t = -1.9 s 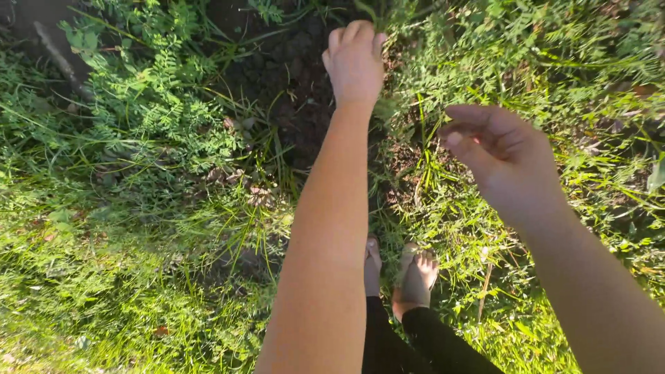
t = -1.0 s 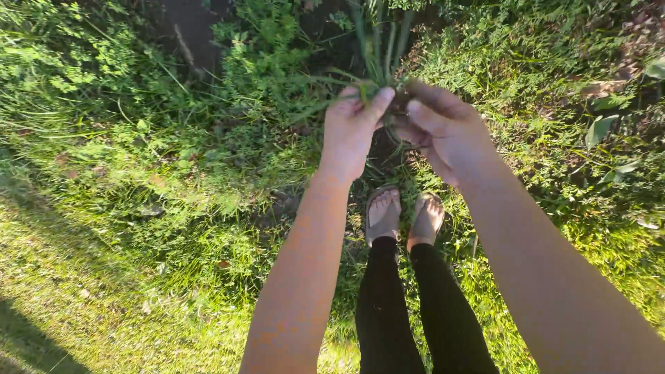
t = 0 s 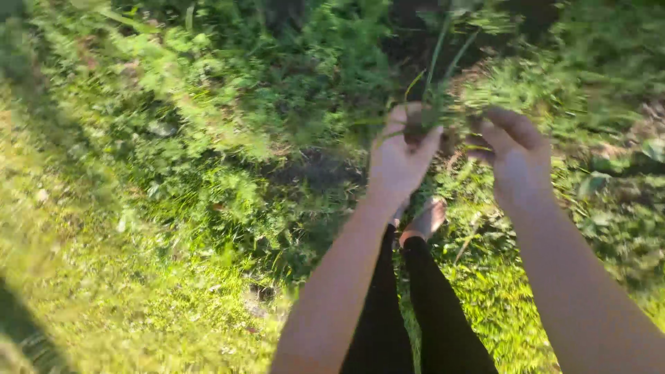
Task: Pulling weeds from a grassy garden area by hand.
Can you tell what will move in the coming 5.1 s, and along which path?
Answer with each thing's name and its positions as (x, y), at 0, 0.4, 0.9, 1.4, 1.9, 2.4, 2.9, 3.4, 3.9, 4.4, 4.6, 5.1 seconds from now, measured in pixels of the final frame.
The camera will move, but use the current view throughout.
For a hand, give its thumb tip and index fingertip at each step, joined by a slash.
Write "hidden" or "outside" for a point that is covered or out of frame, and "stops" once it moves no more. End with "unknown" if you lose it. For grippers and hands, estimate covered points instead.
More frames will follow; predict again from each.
clump of long-bladed grass weeds: (426, 112) (225, 250) (154, 287) hidden hidden hidden hidden hidden hidden hidden hidden hidden
leafy weed bunch with soil-covered roots: hidden hidden hidden hidden hidden (493, 89) (493, 89) (493, 89) (483, 88) (481, 94) (473, 92) (489, 89)
left hand: (439, 127)/(426, 111) (221, 246)/(218, 244) (149, 285)/(151, 285) (148, 289)/(153, 292) (288, 160)/(283, 148) (460, 110)/(458, 96) (477, 104)/(483, 72) (491, 100)/(492, 70) (467, 92)/(469, 83) (463, 102)/(461, 99) (459, 106)/(462, 94) (473, 99)/(476, 87)
right hand: (487, 122)/(486, 109) (367, 159)/(362, 148) (168, 240)/(165, 223) (136, 297)/(98, 272) (333, 141)/(340, 110) (547, 110)/(558, 95) (532, 109)/(542, 97) (532, 114)/(540, 102) (525, 115)/(531, 106) (528, 118)/(536, 107) (530, 118)/(535, 108) (542, 122)/(548, 112)

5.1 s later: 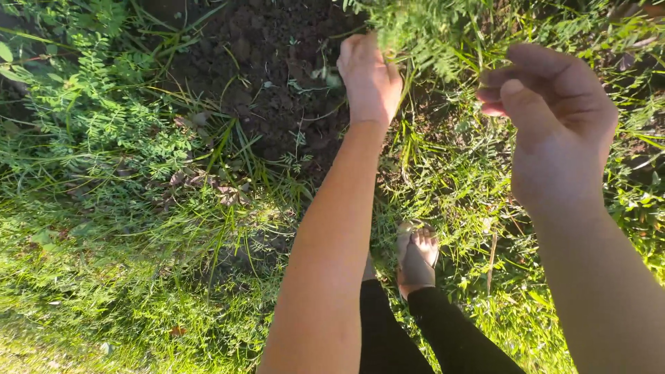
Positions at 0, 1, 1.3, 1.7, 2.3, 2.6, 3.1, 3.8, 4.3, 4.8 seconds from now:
leafy weed bunch with soil-covered roots: (405, 33) (326, 94) (286, 91) (258, 81) (381, 30) outside outside (385, 24) (314, 174) hidden
left hand: (391, 64)/(383, 44) (301, 94)/(339, 127) (283, 113)/(321, 148) (240, 97)/(302, 136) (371, 71)/(363, 40) (451, 30)/outside (435, 27)/outside (369, 3)/(392, 8) (302, 213)/(373, 196) unknown
right hand: (512, 87)/(516, 55) (409, 141)/(420, 105) (380, 149)/(386, 87) (373, 150)/(376, 104) (511, 114)/(517, 78) (523, 100)/(527, 73) (524, 89)/(525, 62) (550, 70)/(518, 23) (530, 254)/(543, 183) unknown

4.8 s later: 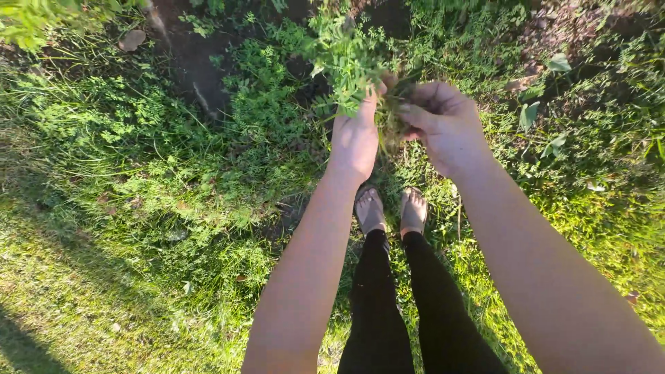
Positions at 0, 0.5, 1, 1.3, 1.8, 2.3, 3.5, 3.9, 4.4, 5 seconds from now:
leafy weed bunch with soil-covered roots: (366, 77) (371, 67) outside hidden hidden hidden outside outside outside hidden
left hand: (371, 89)/(385, 83) (378, 78)/(388, 65) unknown
right hand: (408, 106)/(410, 95) (438, 116)/(420, 55) (524, 77)/(513, 59) unknown

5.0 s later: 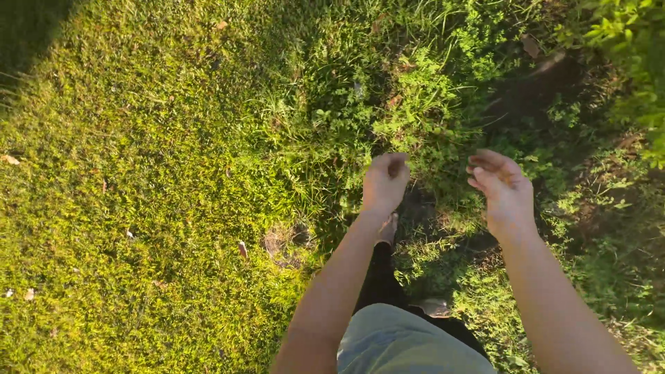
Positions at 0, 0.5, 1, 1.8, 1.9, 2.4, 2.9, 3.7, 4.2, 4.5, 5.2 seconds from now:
small bunch of feathery weed sprigs: hidden hidden hidden hidden hidden (484, 247) (523, 233) (544, 236) (536, 249) (535, 246) (539, 220)
left hand: (405, 168)/(401, 159) (578, 272)/(570, 263) (633, 317)/(625, 307) (553, 267)/(554, 264) (528, 257)/(531, 255) (481, 241)/(486, 240) (519, 244)/(520, 243) (535, 236)/(536, 234) (527, 244)/(532, 243) (523, 239)/(525, 239) (528, 215)/(541, 214)
right hand: (478, 172)/(479, 155) (627, 331)/(637, 320) outside (620, 336)/(629, 331) (594, 318)/(602, 314) (536, 277)/(541, 273) (555, 278)/(561, 275) (561, 285)/(567, 282) (560, 286)/(565, 282) (562, 285)/(567, 282) (559, 280)/(564, 276)

